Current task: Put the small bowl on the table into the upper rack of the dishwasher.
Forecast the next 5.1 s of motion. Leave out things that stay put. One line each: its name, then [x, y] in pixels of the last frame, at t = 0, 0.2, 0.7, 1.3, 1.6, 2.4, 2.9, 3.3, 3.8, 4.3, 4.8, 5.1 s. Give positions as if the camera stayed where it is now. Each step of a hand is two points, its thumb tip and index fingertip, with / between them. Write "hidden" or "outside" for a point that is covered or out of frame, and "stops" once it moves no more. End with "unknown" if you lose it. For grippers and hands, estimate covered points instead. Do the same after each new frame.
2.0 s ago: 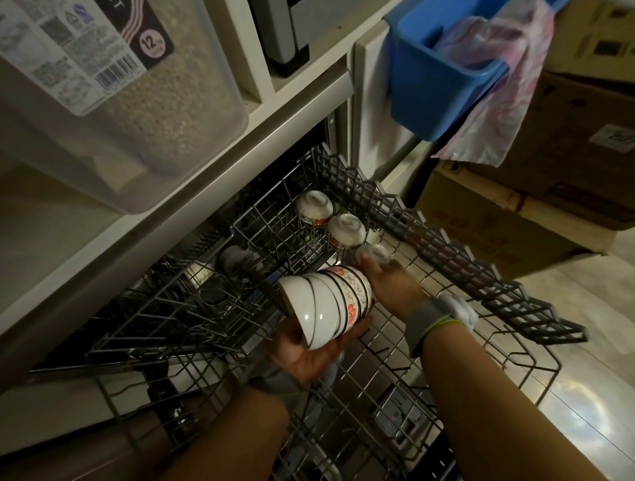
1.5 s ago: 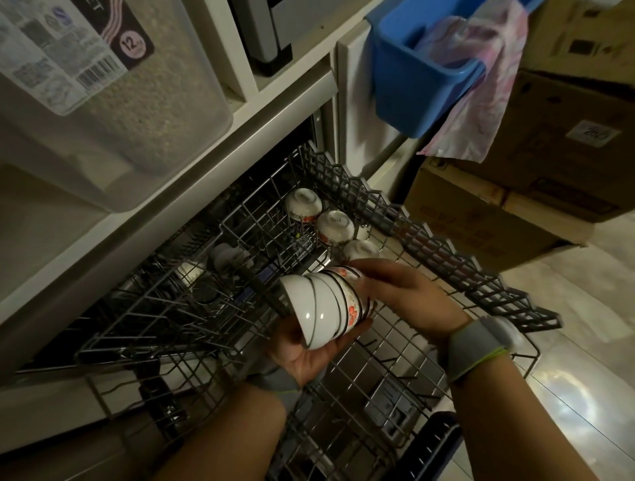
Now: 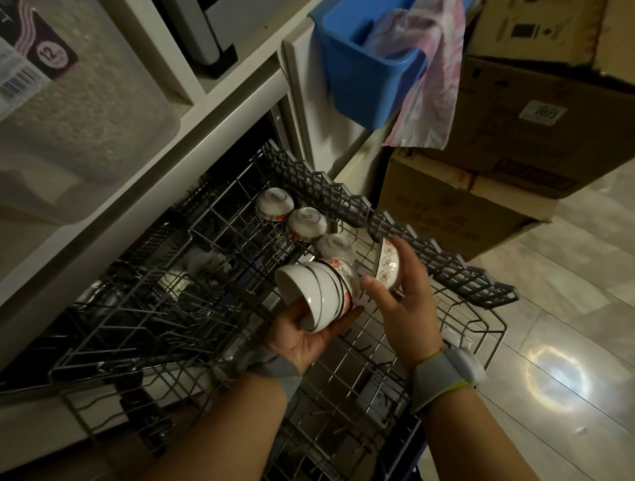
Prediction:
small floral bowl: [388, 264] [379, 271] [381, 269] [372, 274] [372, 272] [376, 270] stops
small floral bowl: [346, 280] [342, 286] [345, 286] [347, 291] [346, 293] [352, 295] [376, 297] [401, 295] [442, 302] [423, 294] [417, 297] [419, 300]
small floral bowl: [339, 291] [336, 298] [338, 297] [341, 301] [339, 302] [346, 307] [365, 308] [387, 307] [384, 307] [391, 317] [391, 317] [399, 324]
small white bowl: [332, 293] [329, 300] [332, 298] [334, 303] [332, 303] [339, 308] [358, 308] [379, 308] [375, 308] [383, 316] [384, 316] [392, 323]
small white bowl: [323, 296] [319, 304] [322, 302] [325, 306] [322, 306] [329, 310] [348, 310] [370, 309] [364, 310] [373, 317] [374, 317] [381, 324]
small white bowl: [300, 296] [295, 303] [297, 302] [300, 307] [297, 307] [304, 311] [323, 308] [345, 305] [337, 307] [347, 314] [348, 314] [354, 320]
left hand: [325, 292]/[336, 270] [316, 308]/[332, 282] [318, 305]/[336, 284] [320, 312]/[340, 290] [316, 311]/[338, 288] [325, 315]/[344, 291] [352, 313]/[369, 288] [376, 309]/[389, 284] [360, 314]/[370, 284] [369, 323]/[379, 297] [368, 323]/[379, 295] [377, 330]/[388, 303]
right hand: [359, 279]/[386, 239] [360, 288]/[381, 244] [366, 264]/[378, 263] [365, 277]/[387, 265] [371, 274]/[378, 264] [358, 281]/[376, 270] [372, 316]/[369, 290] [401, 312]/[398, 286] [438, 321]/[442, 300] [426, 305]/[428, 289] [429, 321]/[427, 290] [429, 319]/[432, 304]

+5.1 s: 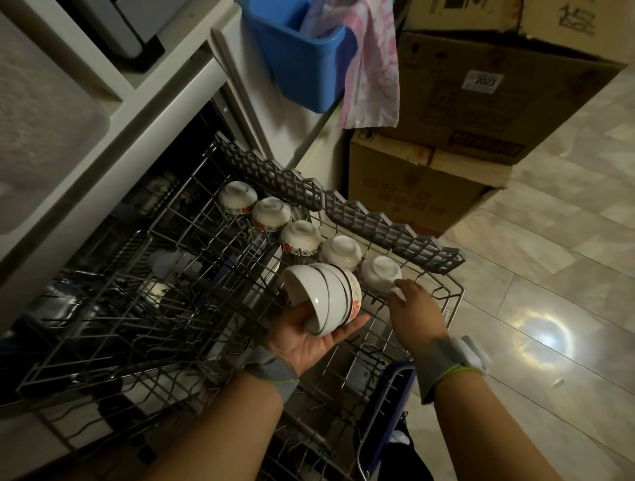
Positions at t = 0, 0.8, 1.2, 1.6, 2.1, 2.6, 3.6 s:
small floral bowl: [352, 296] [398, 306] [432, 297] [420, 294] stops
small white bowl: [345, 296] [374, 305] [383, 311] [381, 308] [375, 308] [379, 313] [373, 317]
small white bowl: [334, 298] [368, 309] [373, 315] [372, 311] [366, 311] [369, 316] [363, 320]
small white bowl: [309, 298] [342, 307] [346, 312] [344, 310] [339, 310] [341, 315] [334, 319]
left hand: [328, 303]/[343, 277] [373, 311]/[388, 297] [368, 311]/[380, 292] [364, 305]/[378, 288] [358, 306]/[373, 289] [361, 312]/[377, 295] [354, 314]/[370, 299]
right hand: [392, 291]/[395, 276] [387, 343]/[400, 284] [423, 314]/[439, 271] [417, 310]/[433, 267] [416, 313]/[419, 269] [416, 309]/[424, 273] [430, 308]/[426, 279]

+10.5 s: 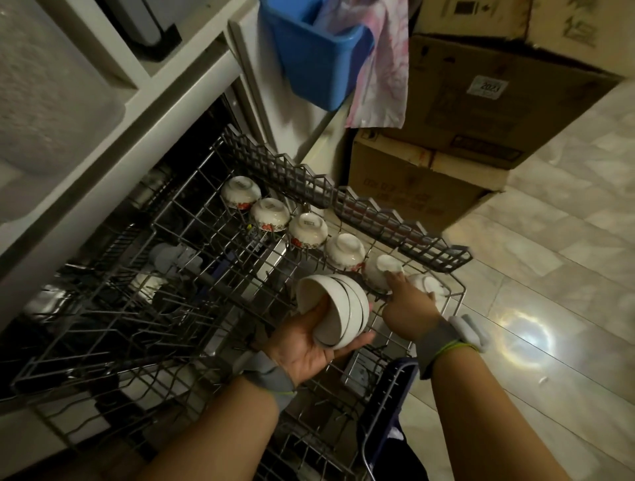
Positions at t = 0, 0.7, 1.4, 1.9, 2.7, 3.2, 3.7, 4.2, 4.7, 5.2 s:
small floral bowl: [428, 289] [423, 292] hidden hidden [420, 302] stops
small white bowl: [361, 306] [398, 322] [363, 320] [343, 308] [241, 309] [112, 435] [65, 396] [83, 365] [100, 364] [107, 356]
small white bowl: [351, 310] [384, 323] [350, 321] [333, 311] [238, 313] [100, 446] [80, 446] outside outside [66, 480]
small white bowl: [323, 310] [356, 319] [321, 318] [303, 311] [210, 321] [66, 460] [56, 418] [40, 451] [55, 450] [49, 447]
gray folding cup shelf: [401, 229] [401, 229] [384, 258] [356, 256] stops
gray folding cup shelf: [280, 168] [280, 168] [280, 168] [280, 168] [262, 193] stops
left hand: [346, 310]/[360, 291] [380, 319]/[388, 303] [342, 316]/[357, 298] [323, 298]/[335, 292] [215, 314]/[250, 296] outside/[150, 416] [29, 430]/[62, 409] [20, 458]/[22, 442] [30, 459]/[49, 436] [30, 452]/[38, 434]
right hand: [389, 300]/[386, 273] [429, 301]/[416, 290] [390, 289]/[404, 257] [357, 217]/[378, 172] [274, 249]/[264, 225] [122, 480]/[129, 388] [59, 434]/[88, 356] [96, 381]/[89, 356] [127, 375]/[108, 340] [129, 375]/[114, 360]

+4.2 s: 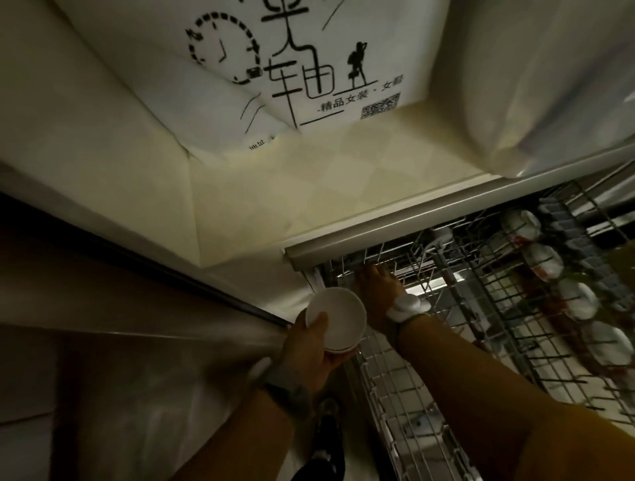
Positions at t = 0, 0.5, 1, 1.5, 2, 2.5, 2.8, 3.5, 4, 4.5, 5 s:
small white bowl: [338, 350] [342, 357] [341, 351] [370, 353] [414, 295] [369, 319] [373, 327] [387, 333] [380, 324] [381, 322] [370, 330]
small white bowl: [335, 318] [337, 324] [339, 320] [372, 321] [349, 308] [345, 300] [346, 303] [444, 338] [397, 366] [391, 361] [388, 374]
left hand: [326, 314]/[325, 303] [328, 319]/[329, 310] [332, 315]/[332, 305] [371, 308]/[371, 318] [327, 278]/[346, 291] [322, 284]/[334, 291] [325, 289]/[338, 292] [397, 303]/[390, 300] [387, 334]/[392, 320] [387, 336]/[392, 323] [412, 421]/[405, 403]
right hand: [354, 293]/[353, 272] [355, 300]/[355, 267] [381, 307]/[373, 288] [384, 354]/[389, 307] [394, 306]/[418, 276] [369, 330]/[367, 301] [376, 335]/[377, 312] [421, 354]/[457, 321] [387, 389]/[390, 346] [385, 369]/[384, 336] outside/[448, 466]

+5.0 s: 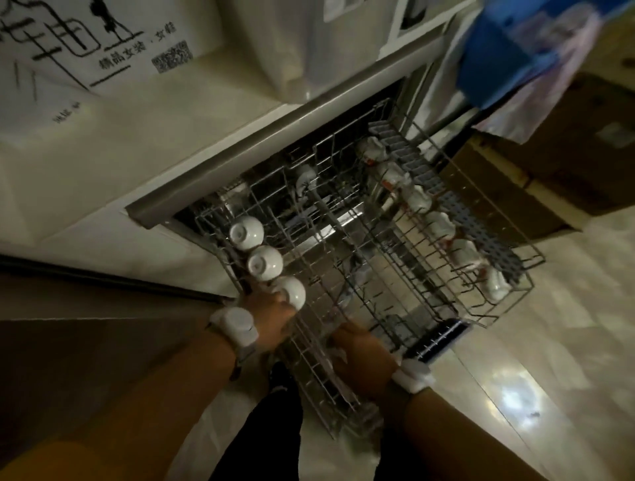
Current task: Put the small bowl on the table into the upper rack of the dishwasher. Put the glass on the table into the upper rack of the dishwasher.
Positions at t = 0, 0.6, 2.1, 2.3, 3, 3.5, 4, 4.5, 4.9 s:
left hand: [292, 323]/[290, 313] outside/[531, 468] unknown
right hand: [327, 353]/[320, 343] [595, 469]/[575, 447] unknown

